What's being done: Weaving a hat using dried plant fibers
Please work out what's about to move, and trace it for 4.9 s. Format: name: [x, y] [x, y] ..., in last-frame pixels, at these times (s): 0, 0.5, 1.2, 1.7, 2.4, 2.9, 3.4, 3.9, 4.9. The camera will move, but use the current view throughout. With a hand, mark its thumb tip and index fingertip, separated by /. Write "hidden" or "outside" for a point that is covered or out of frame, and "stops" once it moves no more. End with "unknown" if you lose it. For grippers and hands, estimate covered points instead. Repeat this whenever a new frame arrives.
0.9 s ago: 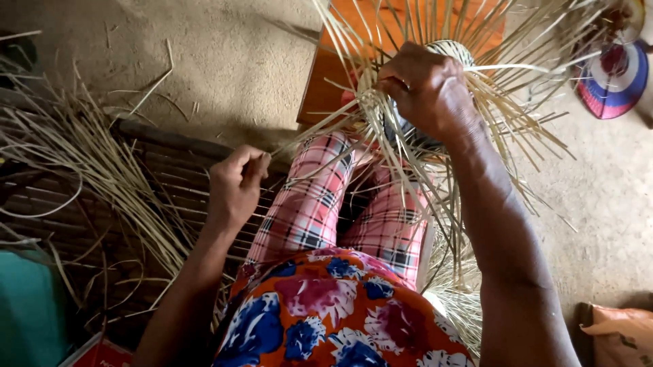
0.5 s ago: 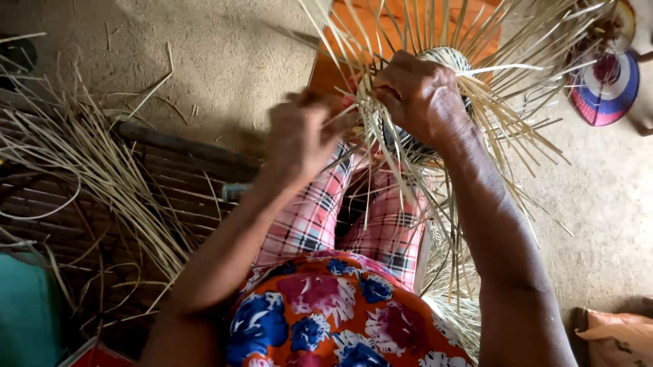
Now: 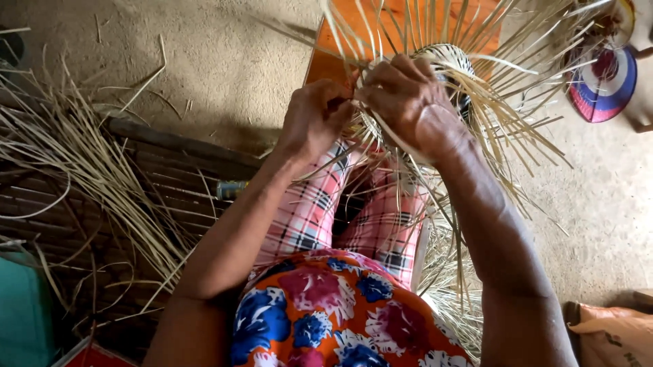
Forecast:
left hand: [347, 104]/[345, 113] [350, 104]/[349, 115] [353, 99]/[355, 99] [351, 105]/[356, 103] [358, 97]/[358, 110] [363, 98]/[362, 100] [365, 92]/[360, 100] [362, 87]/[353, 99] [371, 90]/[361, 92]
right hand: [376, 91]/[367, 100] [365, 81]/[361, 91] [359, 90]/[352, 94] [360, 106]/[361, 111] [364, 101]/[371, 106] [358, 62]/[368, 73] [381, 95]/[386, 103] [379, 154]/[377, 150] [408, 238]/[403, 243]

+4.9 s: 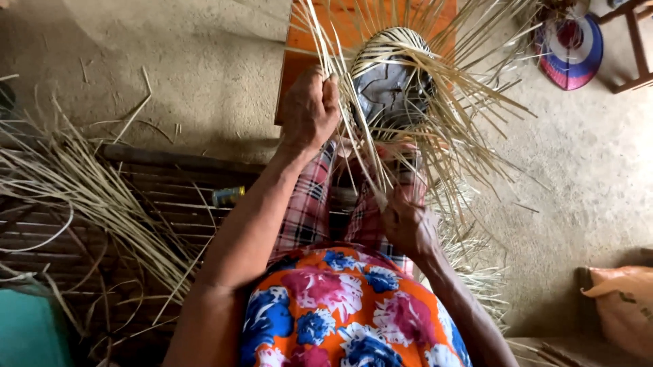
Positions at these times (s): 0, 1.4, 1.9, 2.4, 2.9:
left hand: [333, 81]/[325, 85] [352, 75]/[333, 77] [359, 79]/[337, 74] [348, 84]/[348, 77] [345, 81]/[342, 82]
right hand: [393, 216]/[390, 222] [379, 105]/[391, 75] [363, 79]/[364, 78] [400, 14]/[393, 26] [350, 72]/[348, 63]

